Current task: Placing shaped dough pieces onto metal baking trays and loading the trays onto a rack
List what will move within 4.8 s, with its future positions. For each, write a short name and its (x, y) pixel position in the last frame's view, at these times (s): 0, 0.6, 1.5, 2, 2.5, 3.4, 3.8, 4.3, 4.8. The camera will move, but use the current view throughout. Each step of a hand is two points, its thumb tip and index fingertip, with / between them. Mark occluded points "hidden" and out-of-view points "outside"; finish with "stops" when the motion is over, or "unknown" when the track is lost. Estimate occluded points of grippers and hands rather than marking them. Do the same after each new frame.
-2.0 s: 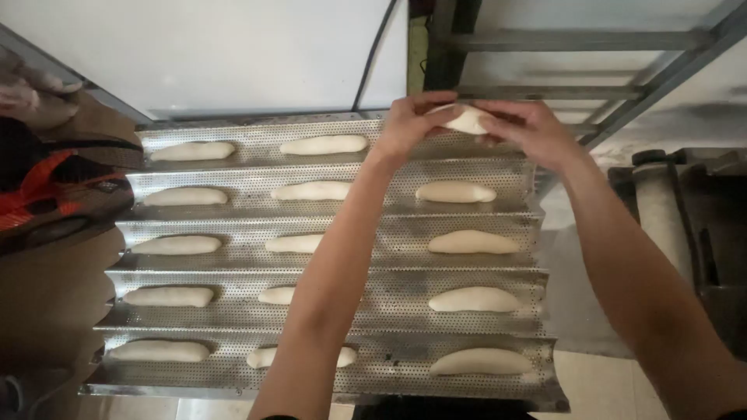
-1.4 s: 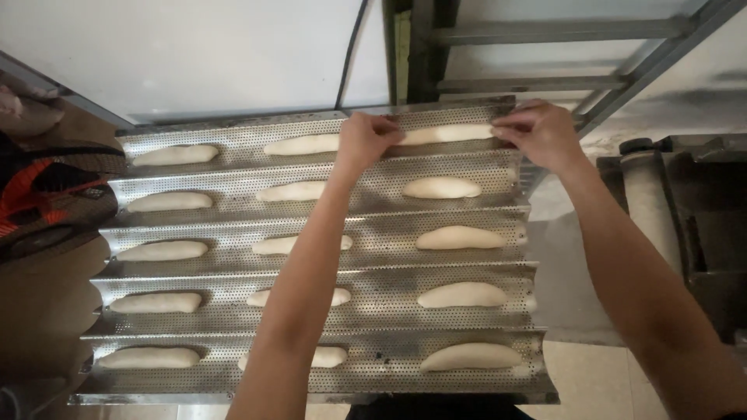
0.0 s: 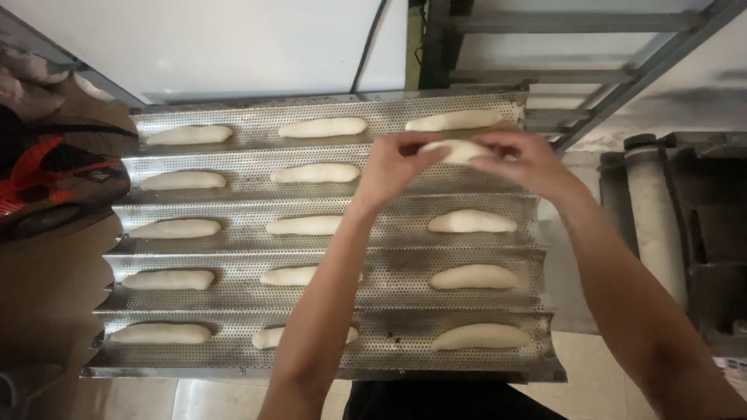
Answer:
shaped dough piece: (458, 152) (465, 169) stops
left hand: (448, 152)/(443, 138) (424, 171)/(417, 162) (468, 210)/(461, 214) (470, 215)/(463, 200) (428, 219)/(427, 213) (468, 263)/(466, 277) (477, 286)/(478, 269) (461, 280)/(455, 266) (439, 277)/(432, 265)
right hand: (473, 171)/(471, 148) (506, 171)/(506, 155) (477, 232)/(469, 204) (484, 218)/(480, 199) (502, 226)/(498, 205) (455, 296)/(449, 286) (486, 288)/(480, 270) (521, 284)/(521, 263) (524, 279)/(523, 263)

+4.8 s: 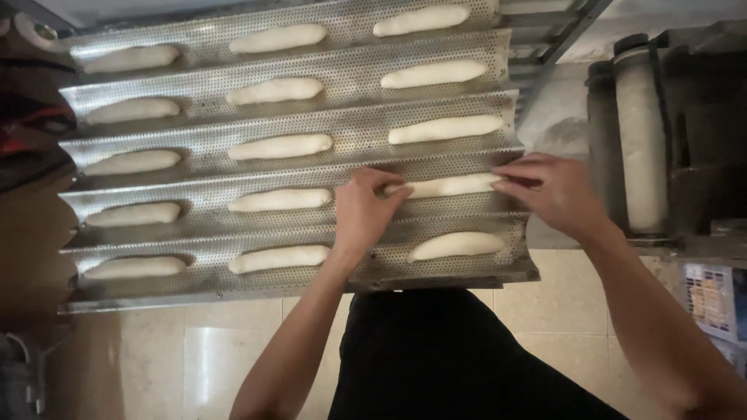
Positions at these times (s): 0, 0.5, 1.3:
left hand: (409, 191)/(403, 180) (401, 198)/(377, 174) (461, 245)/(453, 228)
right hand: (496, 184)/(495, 170) (477, 223)/(473, 207) (481, 260)/(476, 225)

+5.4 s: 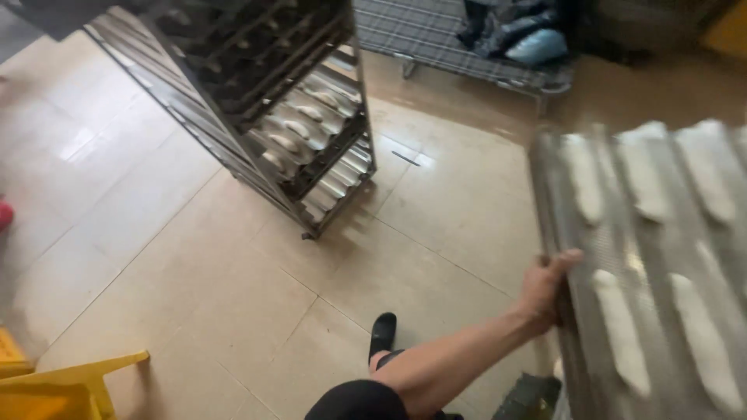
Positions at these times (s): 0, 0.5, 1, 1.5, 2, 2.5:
perforated metal baguette tray: (683, 315) (428, 154) (393, 147) (314, 109) (319, 136) hidden
shaped dough piece: hidden (536, 137) (499, 122) (352, 61) hidden hidden
shaped dough piece: hidden (527, 176) (490, 154) (339, 85) hidden hidden
shaped dough piece: hidden (505, 210) (479, 189) (324, 109) hidden hidden
shaped dough piece: hidden (466, 235) (452, 217) (305, 132) hidden hidden
shaped dough piece: hidden hidden (415, 245) (283, 155) hidden hidden
left hand: (576, 251)/(566, 256) (323, 182)/(335, 182) (285, 161)/(305, 168) (246, 192)/(268, 192) (289, 172)/(309, 173) (551, 201)/(565, 214)

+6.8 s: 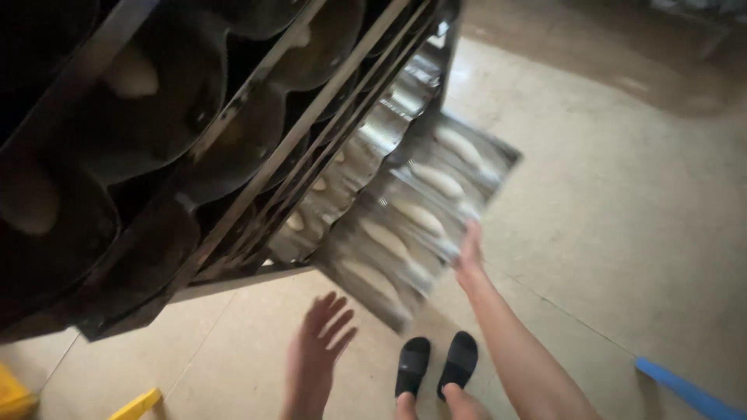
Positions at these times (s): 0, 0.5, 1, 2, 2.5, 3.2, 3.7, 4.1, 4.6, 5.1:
darker perforated metal baguette tray: (403, 216) (531, 348) outside outside stops
shaped dough piece: hidden (484, 174) outside hidden hidden hidden hidden hidden hidden hidden
shaped dough piece: hidden (443, 202) outside outside outside outside outside outside outside outside
shaped dough piece: hidden (414, 230) outside outside stops
shaped dough piece: hidden (389, 259) outside outside stops
shaped dough piece: hidden (366, 292) outside outside stops
shaped dough piece: hidden (591, 263) outside hidden hidden hidden hidden hidden hidden hidden
left hand: (318, 325)/(322, 301) (424, 318)/(422, 311) outside unknown
right hand: (475, 224)/(468, 223) outside outside unknown

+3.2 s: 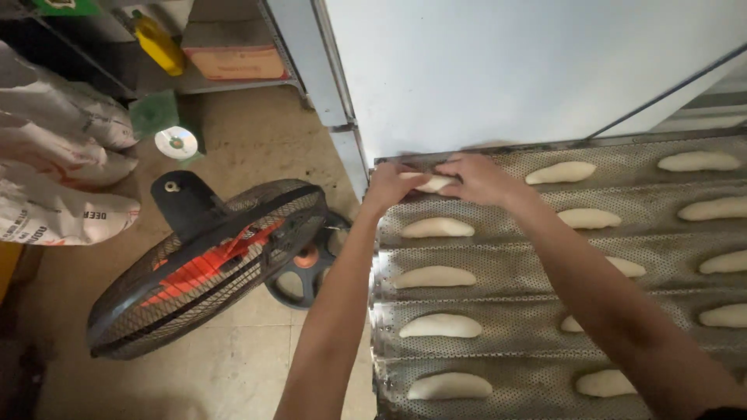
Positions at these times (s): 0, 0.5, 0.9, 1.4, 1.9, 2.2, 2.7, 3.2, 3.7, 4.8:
shaped dough piece: (438, 228) (438, 228) (438, 228) (438, 228) (431, 224) (432, 213) (436, 226) stops
shaped dough piece: (434, 276) (434, 276) (434, 276) (434, 276) (434, 276) (434, 276) (434, 276) (415, 278) (427, 275) (441, 271)
shaped dough piece: (440, 325) (440, 325) (440, 325) (440, 325) (440, 325) (440, 325) (440, 325) (440, 325) (440, 325) (422, 324)
left hand: (429, 177)/(422, 177) (413, 169)/(412, 162) (403, 185)/(397, 176) (395, 186)/(395, 178) (421, 213)/(423, 216) (428, 215)/(423, 203) (402, 226)/(400, 219) (402, 255)/(400, 249) (436, 279)/(425, 265) (409, 311)/(410, 308)
right hand: (440, 197)/(438, 179) (449, 178)/(447, 162) (469, 183)/(467, 171) (467, 187)/(464, 174) (427, 240)/(426, 215) (443, 229)/(443, 209) (472, 229)/(469, 217) (407, 296)/(411, 285) (443, 291)/(440, 270) (410, 345)/(412, 336)

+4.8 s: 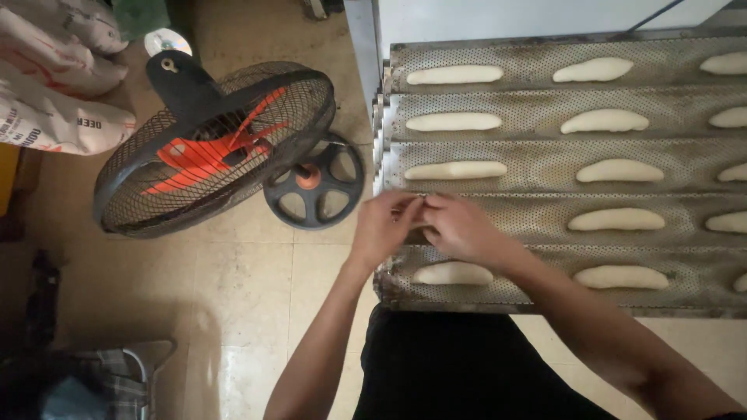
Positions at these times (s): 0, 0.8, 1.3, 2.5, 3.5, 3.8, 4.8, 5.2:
shaped dough piece: (432, 219) (456, 215) (464, 219) stops
shaped dough piece: (452, 274) (452, 274) (452, 274) (464, 290) (472, 288) (489, 274) stops
shaped dough piece: (593, 70) (593, 70) (593, 70) (593, 70) (593, 70) (593, 70) (630, 53) (633, 61)
left hand: (422, 199)/(422, 199) (422, 214)/(421, 203) (420, 218)/(403, 209) (454, 289)/(449, 263) (425, 269)/(417, 261) (500, 182)/(489, 180) (652, 49)/(627, 34) (618, 63)/(604, 50)
right hand: (419, 235)/(422, 227) (497, 226)/(493, 206) (503, 222)/(502, 209) (482, 291)/(478, 262) (518, 271)/(517, 255) (599, 137)/(592, 121) (657, 65)/(648, 41) (684, 59)/(680, 49)

